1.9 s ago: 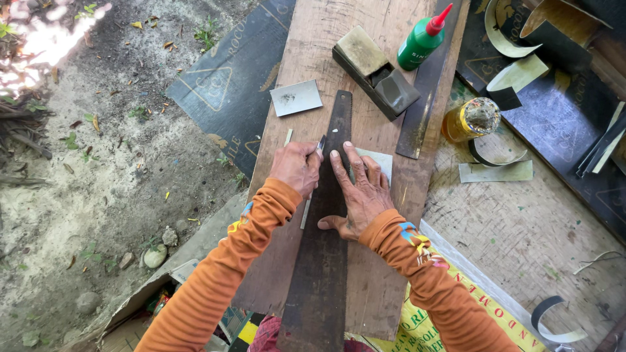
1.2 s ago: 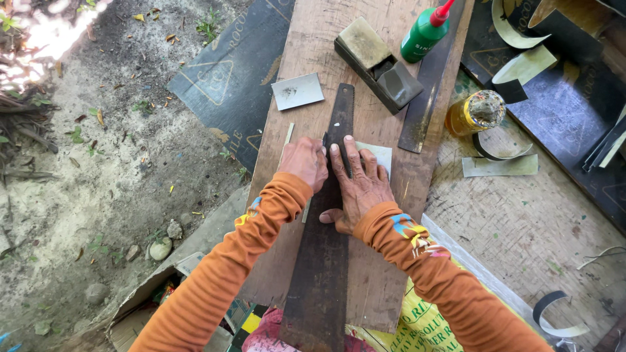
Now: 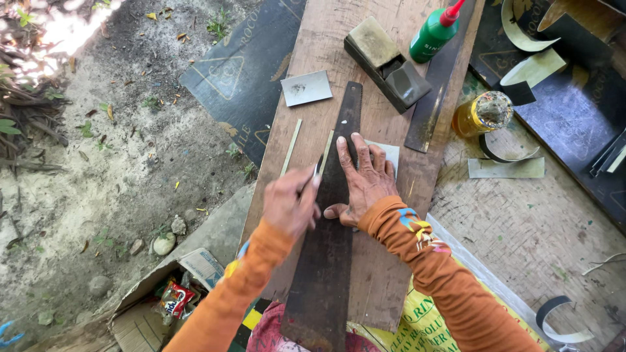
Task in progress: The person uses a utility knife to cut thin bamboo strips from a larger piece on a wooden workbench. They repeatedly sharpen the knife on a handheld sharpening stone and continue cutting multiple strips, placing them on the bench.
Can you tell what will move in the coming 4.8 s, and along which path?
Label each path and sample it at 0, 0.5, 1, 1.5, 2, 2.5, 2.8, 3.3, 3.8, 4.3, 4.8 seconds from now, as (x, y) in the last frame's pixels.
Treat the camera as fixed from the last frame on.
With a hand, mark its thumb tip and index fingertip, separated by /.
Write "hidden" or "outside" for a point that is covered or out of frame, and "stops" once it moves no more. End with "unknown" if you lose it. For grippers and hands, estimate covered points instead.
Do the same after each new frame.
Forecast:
small metal utility knife: (315, 173) (328, 135) (330, 137) (318, 192) (300, 227) (329, 134) (329, 135) (330, 138) (315, 190) (291, 226) (296, 169)
thin bamboo strip: hidden hidden hidden hidden hidden hidden hidden hidden hidden (320, 174) (303, 148)
left hand: (317, 179)/(320, 171) (326, 140)/(329, 150) (327, 147)/(324, 145) (315, 207)/(316, 204) (299, 236)/(303, 226) (327, 141)/(332, 152) (327, 140)/(324, 146) (326, 150)/(323, 149) (312, 207)/(313, 206) (297, 231)/(294, 224) (295, 182)/(289, 167)
right hand: (330, 217)/(343, 138) (330, 217)/(341, 136) (330, 216)/(341, 135) (333, 213)/(341, 135) (332, 217)/(341, 139) (333, 216)/(342, 135) (332, 214)/(342, 134) (333, 214)/(341, 136) (332, 214)/(340, 135) (332, 214)/(324, 141) (333, 214)/(331, 124)

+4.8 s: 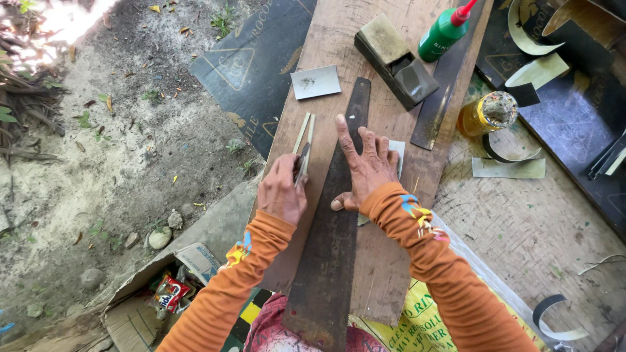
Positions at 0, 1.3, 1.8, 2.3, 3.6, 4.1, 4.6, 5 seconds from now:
small metal utility knife: (302, 161) (282, 298) (276, 298) (280, 299) (283, 302) (283, 302) (267, 308) (312, 181)
dark handsaw blade: (331, 230) (339, 229) (336, 229) (342, 229) (343, 221) (343, 223) stops
pale flat bamboo sheet: (395, 150) (394, 159) (380, 166) (396, 155) (399, 150) stops
thin bamboo strip: (309, 142) (314, 158) stops
left hand: (301, 175)/(296, 159) (302, 296)/(292, 309) (295, 301)/(297, 307) (300, 296)/(297, 306) (304, 297)/(302, 310) (305, 297)/(302, 310) (287, 301)/(283, 313) (312, 193)/(316, 182)
right hand: (337, 208)/(340, 118) (369, 173)/(374, 140) (364, 192)/(378, 132) (375, 181)/(362, 143) (362, 173)/(359, 137) (362, 174)/(361, 137) (355, 173)/(358, 135) (340, 208)/(356, 133)

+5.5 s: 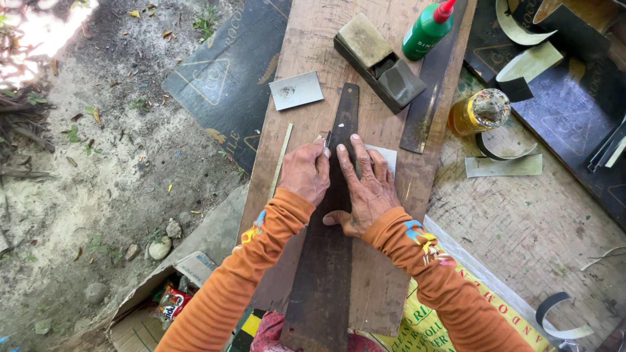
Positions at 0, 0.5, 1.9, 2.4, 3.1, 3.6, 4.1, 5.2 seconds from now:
small metal utility knife: (326, 142) (328, 141) (306, 217) (326, 141) (325, 155) (308, 233) (327, 146) (324, 165)
left hand: (324, 150)/(327, 149) (326, 145)/(327, 151) (305, 224)/(311, 214) (325, 144)/(327, 157) (320, 162)/(319, 163) (304, 252)/(304, 248) (328, 151)/(331, 159) (322, 171)/(323, 172)

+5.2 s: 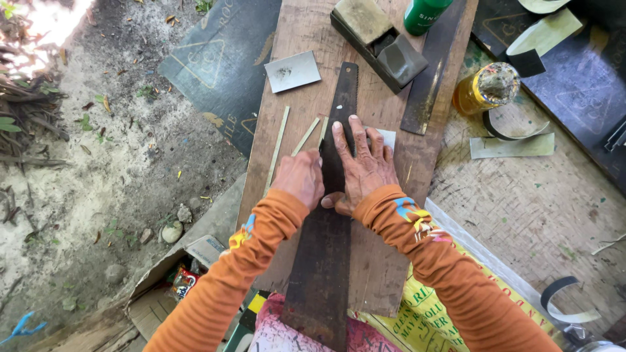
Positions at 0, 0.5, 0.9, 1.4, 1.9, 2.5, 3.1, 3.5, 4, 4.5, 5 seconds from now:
small metal utility knife: (321, 150) (302, 221) (314, 167) (319, 158) (319, 162) (291, 215) (263, 166) (259, 161) (276, 302) (285, 292) (286, 297)
dark handsaw blade: (326, 225) (326, 224) (327, 226) (327, 226) (327, 225) (329, 226) (330, 223) (329, 224) (331, 229) (339, 228) (340, 230)
pale flat bamboo sheet: (387, 140) (387, 140) (387, 140) (387, 140) (387, 140) (387, 140) (387, 140) (387, 140) (385, 149) (384, 150) (379, 154)
thin bamboo strip: hidden hidden hidden hidden hidden (311, 164) (295, 138) (282, 139) stops
left hand: (319, 156)/(319, 157) (298, 238)/(299, 234) (312, 179)/(318, 175) (317, 167)/(319, 169) (319, 171)/(317, 176) (294, 222)/(296, 219) (276, 175)/(261, 159) (270, 160)/(261, 145) (285, 298)/(283, 294) (303, 291)/(304, 299) (305, 299)/(306, 299)
right hand: (331, 208)/(338, 123) (327, 203)/(337, 121) (331, 209)/(324, 128) (331, 209)/(322, 129) (333, 207)/(323, 129) (332, 210)/(326, 125) (335, 192)/(371, 110) (334, 188)/(361, 121) (368, 163)/(361, 129) (373, 163)/(372, 129) (370, 168)/(373, 125)

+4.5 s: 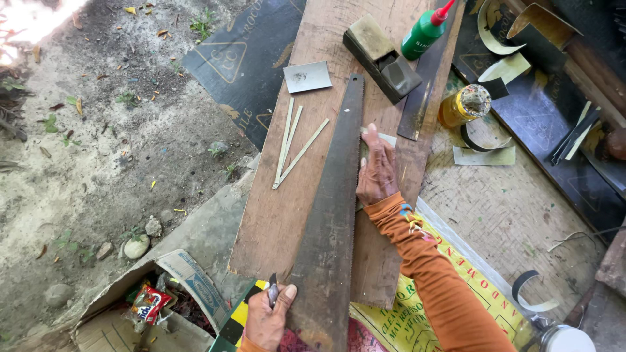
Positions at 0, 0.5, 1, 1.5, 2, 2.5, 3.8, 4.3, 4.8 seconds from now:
small metal utility knife: (273, 291) (273, 297) (276, 297) (277, 301) (278, 299) (280, 298) (338, 120) (337, 123) (335, 125)
left hand: (292, 289)/(291, 298) (293, 297)/(293, 299) (296, 292)/(295, 301) (297, 296)/(295, 304) (298, 293)/(296, 305) (298, 293)/(297, 304) (336, 126)/(337, 130) (335, 126)/(335, 131) (333, 132)/(330, 133)
right hand: (369, 161)/(373, 127) (367, 165)/(374, 124) (359, 169)/(353, 136) (349, 165)/(352, 134) (350, 167)/(354, 133) (349, 166)/(354, 132) (340, 202)/(351, 124) stops

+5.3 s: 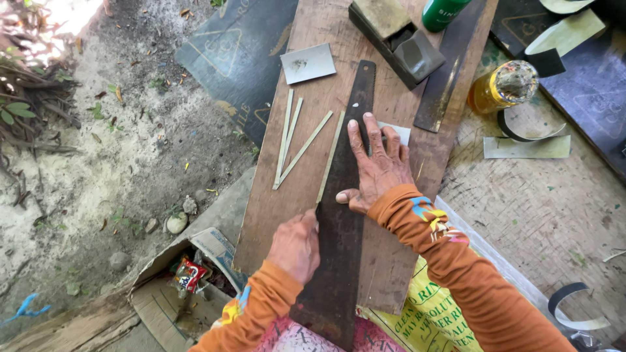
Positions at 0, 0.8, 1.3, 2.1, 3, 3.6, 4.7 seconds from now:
small metal utility knife: (318, 211) (402, 81) (401, 70) (408, 75) (406, 90) (409, 96) (410, 99)
left hand: (310, 226)/(314, 223) (382, 90)/(387, 82) (383, 96)/(394, 83) (403, 96)/(406, 87) (402, 85)/(395, 84) (405, 94)/(399, 97) (402, 91)/(395, 99)
right hand: (344, 202)/(353, 122) (341, 210)/(359, 146) (343, 207)/(359, 136) (345, 206)/(360, 144) (342, 209)/(361, 139) stops

